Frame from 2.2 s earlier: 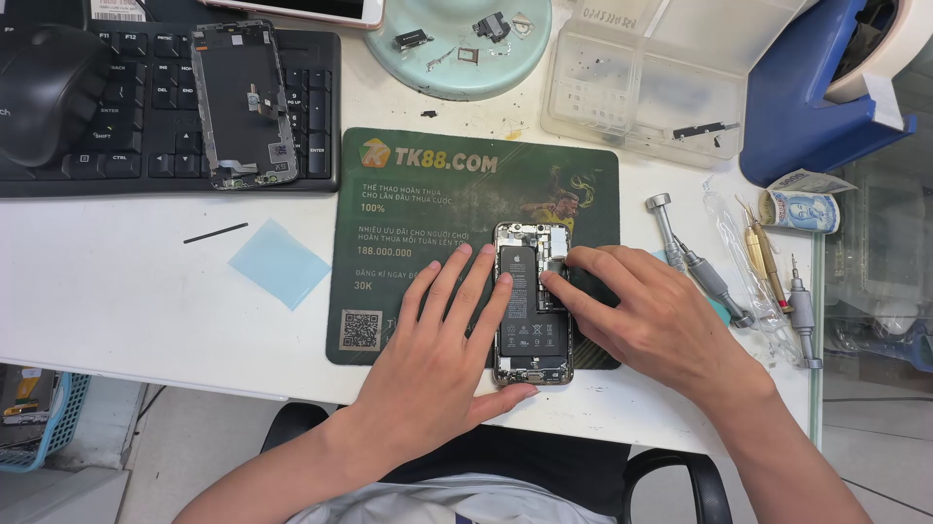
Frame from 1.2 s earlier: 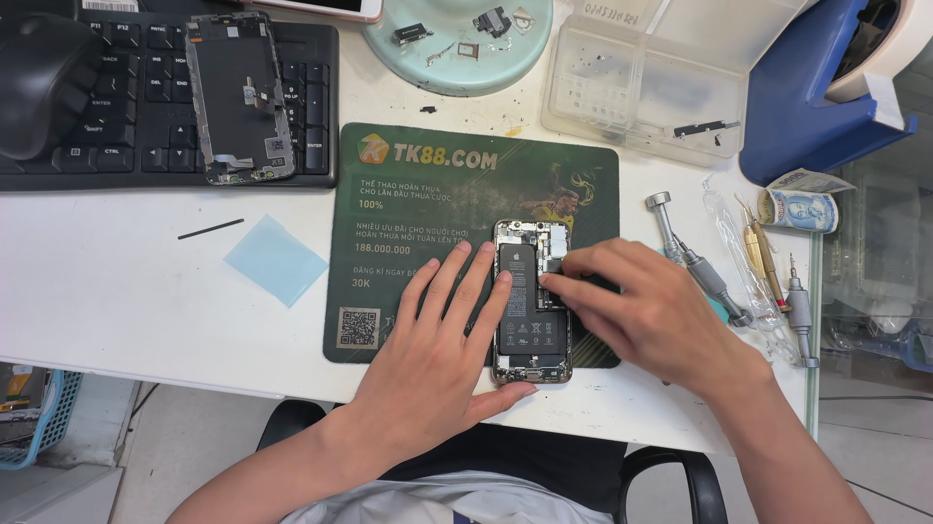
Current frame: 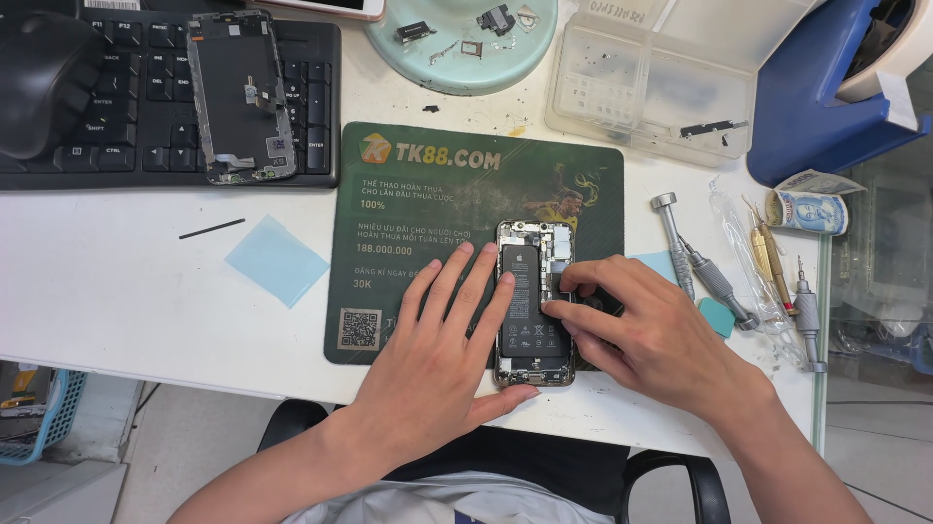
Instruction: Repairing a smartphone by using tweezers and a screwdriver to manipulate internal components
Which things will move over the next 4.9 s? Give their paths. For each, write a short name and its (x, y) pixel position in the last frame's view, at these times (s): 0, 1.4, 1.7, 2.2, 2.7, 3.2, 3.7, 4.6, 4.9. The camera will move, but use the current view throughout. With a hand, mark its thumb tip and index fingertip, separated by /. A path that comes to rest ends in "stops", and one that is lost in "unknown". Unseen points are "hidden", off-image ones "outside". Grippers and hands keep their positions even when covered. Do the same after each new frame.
opened smartphone with exposed battery: (535, 303) (541, 273) (540, 271) (549, 269) stops
small black rectangular vibration motor: (414, 31) (414, 31) (414, 31) (414, 31) (414, 31) (412, 32) (412, 34) (537, 327) (540, 325)
curved metal tweezers: hidden hidden hidden (653, 323) (669, 296) (686, 303) (695, 302) stops
left hand: (540, 387)/(509, 277) (545, 355)/(519, 244) (527, 359)/(505, 245) (524, 348)/(507, 248) (536, 356)/(523, 248) (396, 31)/(389, 2) (412, 36)/(403, 30) (534, 324)/(524, 327) (536, 320)/(526, 323)
right hand: (569, 321)/(549, 307) (583, 316)/(565, 291) (599, 311)/(576, 282) (719, 276)/(709, 260) (658, 312)/(669, 281) (679, 309)/(682, 282) (684, 306)/(685, 282) (649, 321)/(643, 305) (649, 324)/(641, 307)

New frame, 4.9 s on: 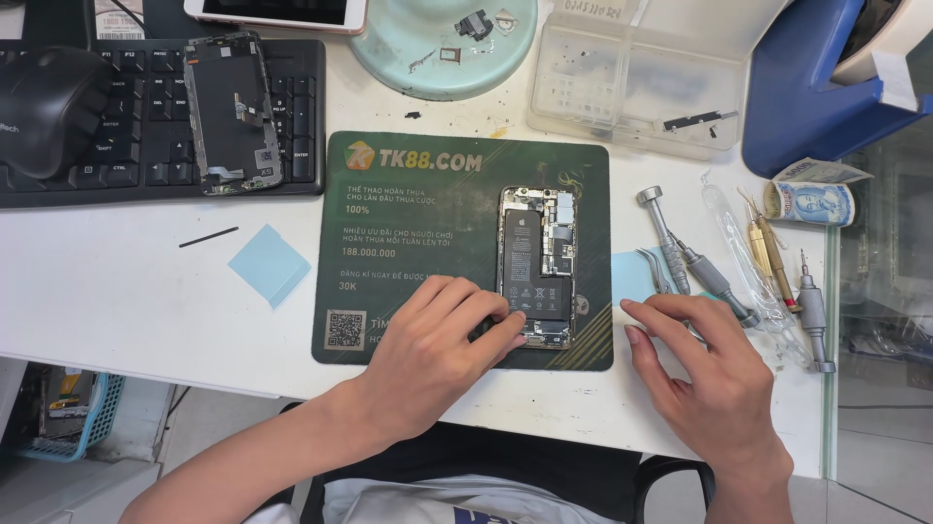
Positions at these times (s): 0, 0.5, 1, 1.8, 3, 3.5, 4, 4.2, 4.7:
small black speaker module: (474, 25) (474, 25) (474, 25) (474, 25) (474, 25) (486, 21) (496, 13) (559, 174) (590, 356)
left hand: (519, 319)/(508, 323) (521, 342)/(513, 326) (523, 343)/(512, 324) (523, 341)/(510, 323) (476, 122)/(445, 115) (484, 29)/(462, 22) (514, 36)/(502, 27) (568, 160)/(566, 154) (584, 349)/(592, 343)
right hand: (639, 323)/(630, 305) (571, 357)/(552, 335) (568, 346)/(549, 332) (566, 348)/(550, 338) (613, 311)/(590, 296) (634, 306)/(609, 292) (649, 297)/(625, 288) (656, 298)/(641, 287) (593, 388)/(602, 330)

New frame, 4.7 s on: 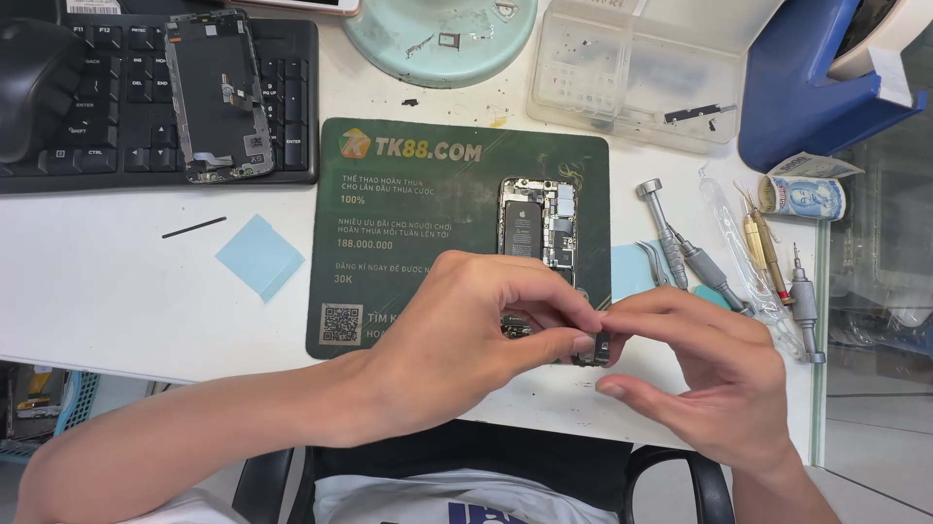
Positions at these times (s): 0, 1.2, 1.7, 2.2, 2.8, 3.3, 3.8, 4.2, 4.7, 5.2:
small black speaker module: (595, 346) (604, 309) (614, 300) stops
silver screwdriver with wide round cap: (666, 236) (666, 236) (666, 236) (666, 236) (666, 236) (666, 236) (666, 236) (661, 226) (733, 114) (587, 45)
gray thick-handled screwdriver: (707, 268) (707, 268) (707, 268) (707, 268) (707, 268) (713, 272) (717, 268) (722, 258) (729, 246) (736, 234)
left hand: (589, 339)/(597, 334) (521, 333)/(516, 304) (521, 332)/(518, 306) (520, 332)/(518, 304) (501, 319)/(504, 303) (501, 317)/(500, 308) stops
right hand: (594, 379)/(603, 320) (606, 330)/(614, 297) (709, 272)/(706, 264) (703, 248)/(697, 229) (673, 251)/(679, 221) (713, 274)/(726, 259) (677, 253)/(686, 230) (663, 233)/(671, 225) (725, 135)/(749, 139) (561, 51)/(622, 13)

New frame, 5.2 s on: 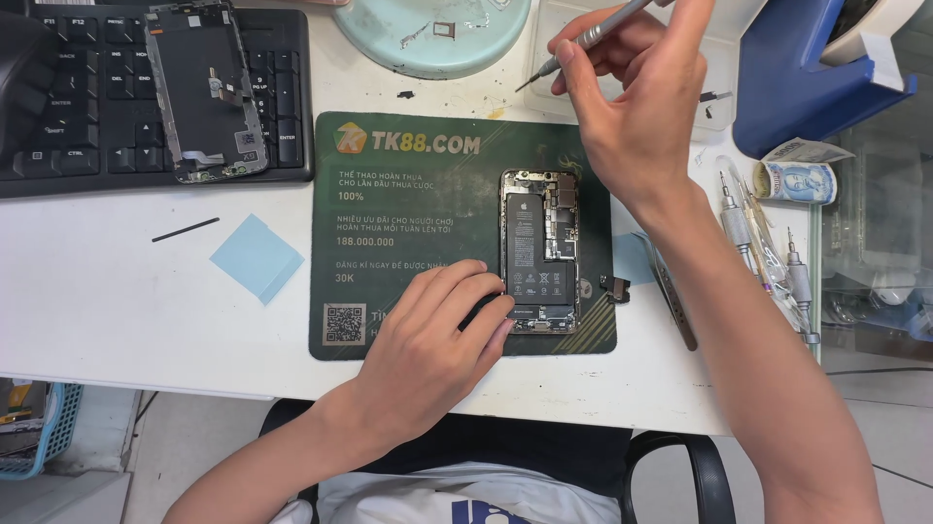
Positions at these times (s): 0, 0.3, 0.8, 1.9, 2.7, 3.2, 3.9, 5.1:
silver screwdriver with wide round cap: (595, 35) (586, 45) (581, 51) (718, 120) (734, 263) (718, 244) (777, 187) (659, 141)
left hand: (506, 314)/(503, 306) (505, 314)/(504, 304) (503, 314)/(504, 305) (490, 228)/(482, 223) (603, 302)/(576, 299) (613, 311)/(576, 297) (607, 302)/(585, 287) (520, 211)/(514, 174)
right hand: (563, 41)/(626, 2) (557, 52)/(617, 7) (552, 63)/(608, 8) (661, 123)/(762, 52) (688, 268)/(762, 205) (684, 244)/(759, 180) (726, 166)/(861, 118) (622, 138)/(708, 91)

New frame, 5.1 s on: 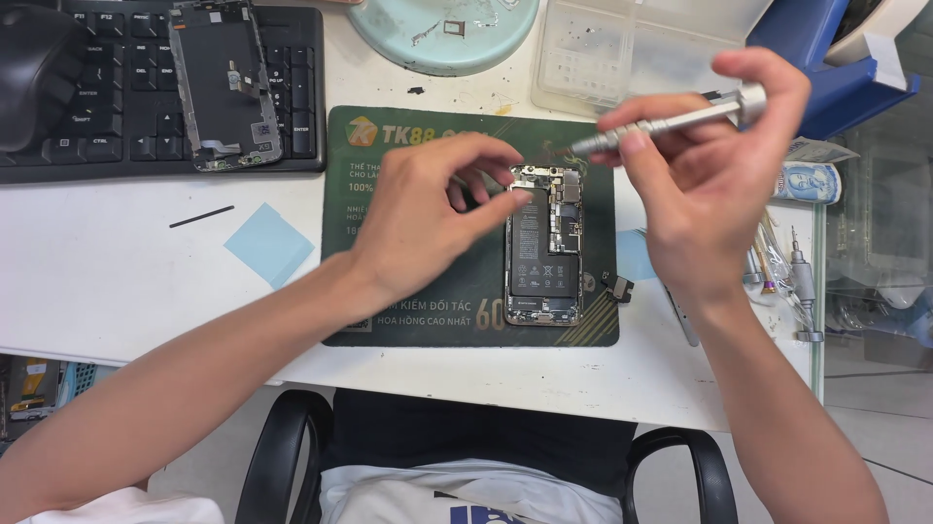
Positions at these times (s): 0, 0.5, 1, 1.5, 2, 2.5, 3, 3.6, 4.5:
silver screwdriver with wide round cap: (660, 125) (653, 161) (648, 165) (643, 165) (637, 167) (684, 184) (644, 292) (636, 289) (683, 247)
left hand: (525, 199)/(520, 162) (536, 214)/(535, 210) (531, 213)/(534, 210) (529, 216)/(528, 211) (529, 221)/(532, 213) (524, 230)/(526, 210) (540, 275)/(526, 268) (537, 274)/(523, 267) (556, 314)/(554, 297)
right hand: (626, 127)/(709, 79) (626, 167)/(699, 116) (623, 169)/(694, 116) (616, 170)/(685, 115) (610, 172)/(674, 116) (653, 190)/(751, 115) (619, 302)/(677, 272) (610, 298)/(666, 266) (665, 251)/(749, 186)

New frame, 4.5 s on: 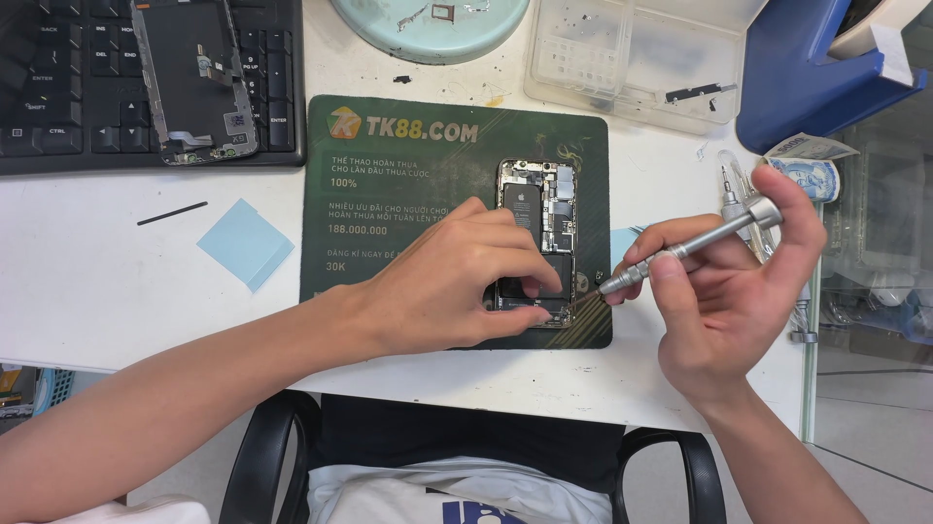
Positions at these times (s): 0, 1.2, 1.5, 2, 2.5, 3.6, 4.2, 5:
silver screwdriver with wide round cap: (681, 250) (672, 243) (666, 244) (661, 243) (663, 243) (668, 255) (631, 296) (622, 303)
left hand: (548, 317)/(546, 300) (557, 310)/(542, 309) (558, 309)/(543, 307) (556, 312)/(548, 302) (554, 307)/(542, 304) (542, 300)/(538, 291) (530, 293)/(535, 285) (528, 293)/(534, 286)
right hand: (662, 253)/(752, 188) (652, 246)/(747, 179) (649, 247)/(741, 180) (641, 248)/(735, 181) (643, 249)/(738, 179) (645, 263)/(739, 195) (606, 306)/(669, 270) (599, 314)/(660, 282)

